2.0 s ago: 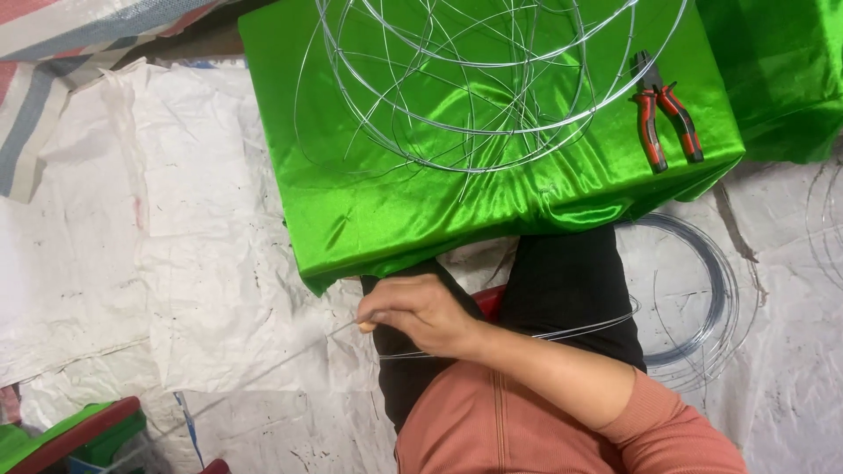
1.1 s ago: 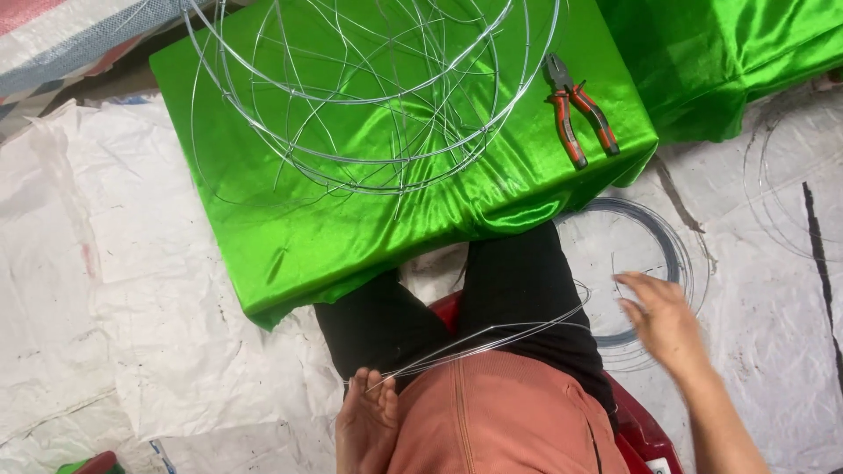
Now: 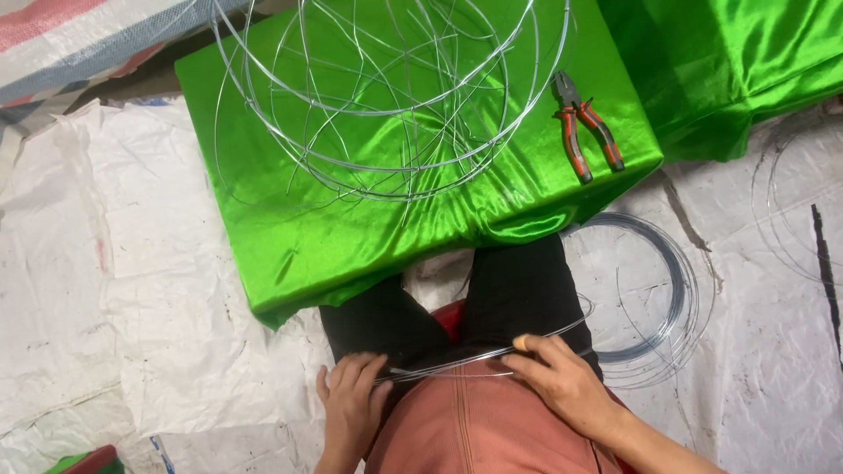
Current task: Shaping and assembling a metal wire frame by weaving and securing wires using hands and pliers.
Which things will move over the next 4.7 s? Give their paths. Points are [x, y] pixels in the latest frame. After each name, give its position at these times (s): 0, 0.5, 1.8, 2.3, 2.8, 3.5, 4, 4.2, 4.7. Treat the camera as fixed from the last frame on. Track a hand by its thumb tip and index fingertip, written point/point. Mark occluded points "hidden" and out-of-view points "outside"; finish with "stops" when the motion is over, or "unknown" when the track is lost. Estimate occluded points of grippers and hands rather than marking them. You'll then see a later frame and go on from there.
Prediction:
round woven wire frame: [391, 82] [391, 82] outside outside outside outside outside outside outside
bundle of cut wire strands: [468, 359] [462, 373] [464, 342] stops
left hand: [388, 387]/[384, 360] [374, 402]/[374, 380] [396, 183]/[386, 138] [427, 127]/[421, 96] [418, 122]/[425, 130] [334, 199]/[328, 161] [411, 193]/[406, 160] [420, 184]/[419, 177] [425, 181]/[431, 181]
right hand: [516, 374]/[505, 359] [510, 366]/[501, 344] [521, 247]/[513, 221] [459, 136]/[443, 108] [388, 4]/[377, 17] [511, 146]/[501, 126] [433, 137]/[421, 117] [411, 89]/[400, 74] [392, 62]/[377, 34]

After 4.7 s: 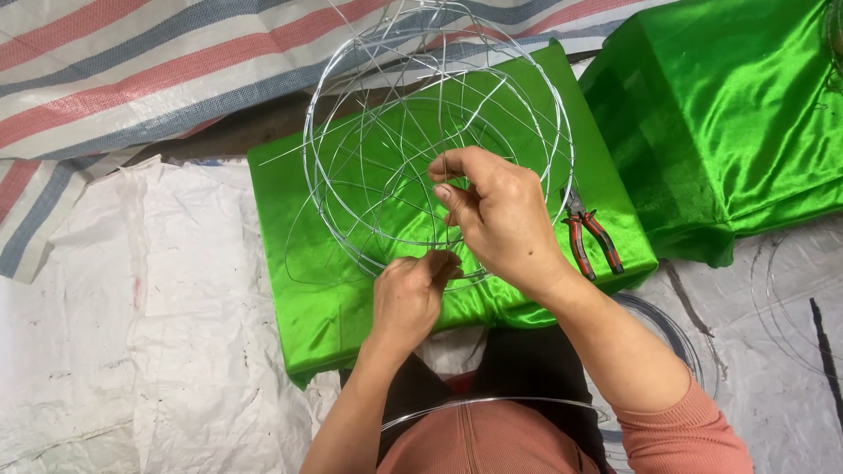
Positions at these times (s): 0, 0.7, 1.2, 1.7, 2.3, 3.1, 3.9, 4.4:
round woven wire frame: [437, 145] [412, 150] [428, 155] [432, 163] [431, 156] [431, 156] [429, 154] [424, 150]
left hand: [453, 262]/[457, 261] [400, 261]/[407, 248] [420, 284]/[417, 265] [408, 276]/[406, 258] [445, 254]/[447, 255] [440, 253]/[437, 251] [464, 237]/[479, 172] [473, 223]/[494, 187]
right hand: [441, 187]/[432, 169] outside/[449, 461] [481, 402]/[466, 405] [511, 264]/[501, 242] [431, 146]/[411, 131] [482, 207]/[457, 192] [497, 223]/[491, 195] [493, 210]/[485, 203]

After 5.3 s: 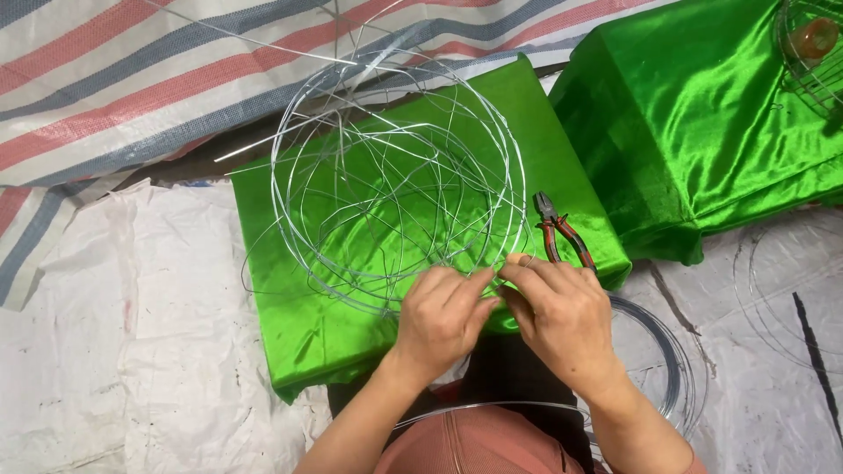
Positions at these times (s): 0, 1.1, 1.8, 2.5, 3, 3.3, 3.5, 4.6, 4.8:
left hand: [495, 295]/[491, 266] [492, 295]/[499, 271] [509, 338]/[501, 331] [465, 384]/[483, 374] [463, 365]/[468, 333] [434, 306]/[432, 269] [457, 315]/[444, 281] [461, 286]/[456, 246] [470, 293]/[438, 232]
right hand: [510, 285]/[506, 265] [520, 383]/[527, 388] [511, 232]/[510, 221] [481, 290]/[480, 286] [418, 300]/[403, 274] [410, 207]/[417, 222] [413, 179]/[404, 177] [462, 229]/[439, 206] [484, 246]/[486, 236]

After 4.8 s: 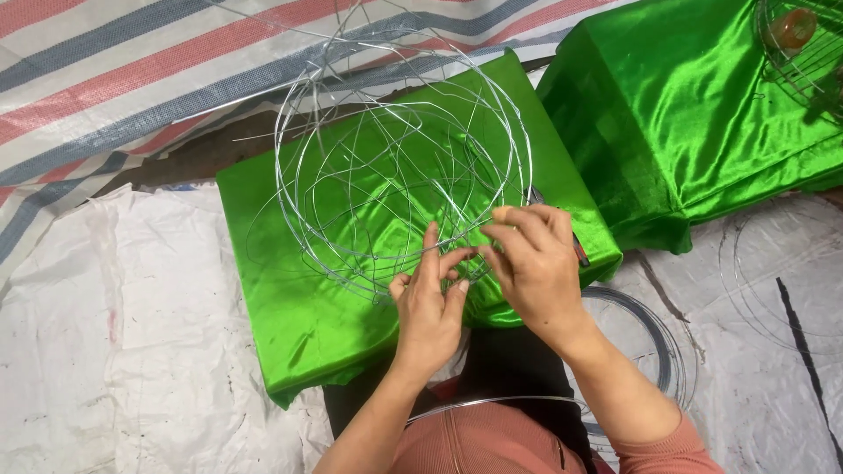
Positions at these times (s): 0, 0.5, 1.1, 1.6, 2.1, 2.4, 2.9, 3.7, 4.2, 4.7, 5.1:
round woven wire frame: [403, 163] [407, 160] [407, 159] [416, 162] [414, 161] [412, 160] [411, 170] [419, 159] [410, 162] [408, 156] [407, 164]
left hand: [465, 285]/[432, 225] [462, 286]/[428, 223] [465, 281]/[441, 223] [479, 290]/[463, 244] [461, 284]/[464, 248] [476, 286]/[472, 267] [473, 241]/[485, 280] [491, 291]/[480, 205] [455, 242]/[460, 215] [453, 256]/[429, 203] [442, 254]/[427, 257]
right hand: [479, 236]/[481, 226] [465, 239]/[470, 241] [465, 227]/[456, 228] [482, 233]/[484, 223] [511, 226]/[505, 215] [506, 267]/[493, 248] [507, 284]/[484, 266] [535, 346]/[508, 306] [582, 376]/[547, 337] [601, 345]/[589, 301] [471, 261]/[453, 252]

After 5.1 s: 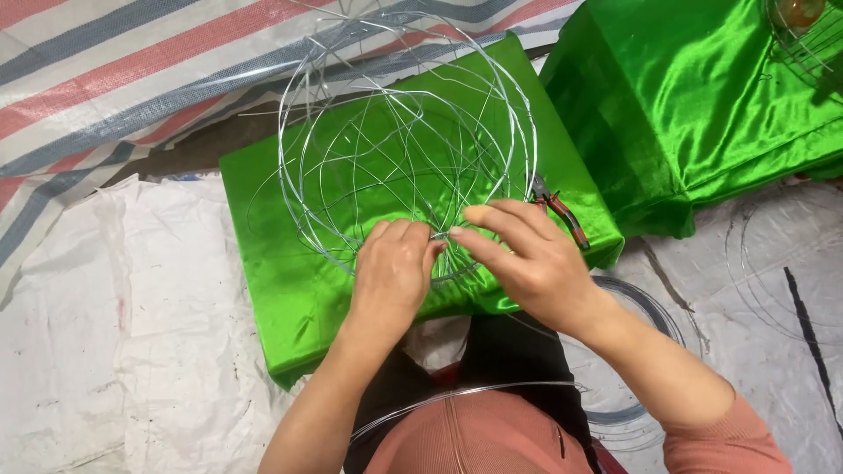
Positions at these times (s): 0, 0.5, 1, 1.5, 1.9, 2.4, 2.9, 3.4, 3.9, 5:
round woven wire frame: [408, 147] [408, 150] [415, 154] [411, 155] [407, 155] [438, 153] [428, 156] [427, 154] [427, 154] [422, 144]
left hand: [445, 239]/[430, 243] [447, 244]/[424, 232] [449, 267]/[444, 209] [437, 266]/[437, 200] [446, 271]/[440, 215] [474, 270]/[476, 231] [470, 262]/[468, 247] [468, 263]/[469, 240] [452, 269]/[453, 272] [450, 220]/[453, 225]
right hand: [472, 244]/[454, 235] [480, 223]/[434, 214] [453, 232]/[437, 226] [435, 229]/[433, 232] [436, 236]/[450, 239] [469, 248]/[468, 227] [490, 290]/[469, 291] [525, 316]/[509, 316] [447, 228]/[439, 232] [437, 178]/[420, 157]

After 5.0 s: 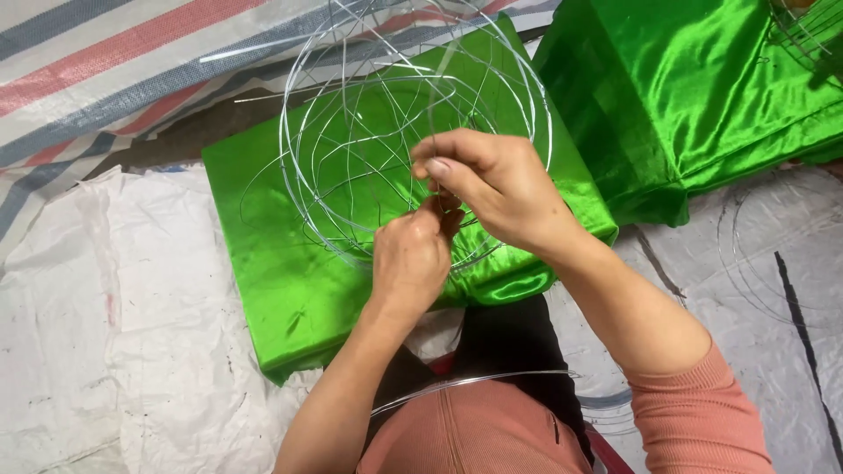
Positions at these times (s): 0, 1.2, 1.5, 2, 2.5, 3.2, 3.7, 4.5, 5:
left hand: [446, 210]/[449, 216] [421, 166]/[423, 145] [425, 169]/[434, 152] [311, 217]/[315, 198] [365, 300]/[339, 285] [426, 344]/[426, 328] [409, 270]/[392, 226] [433, 164]/[438, 199] [410, 151]/[422, 183]
right hand: [432, 166]/[415, 145] [438, 223]/[445, 204] [435, 211]/[440, 196] [458, 229]/[453, 210] [482, 303]/[474, 295] [465, 338]/[460, 331] [461, 350]/[455, 341] [475, 358]/[462, 346] [479, 344]/[468, 330]

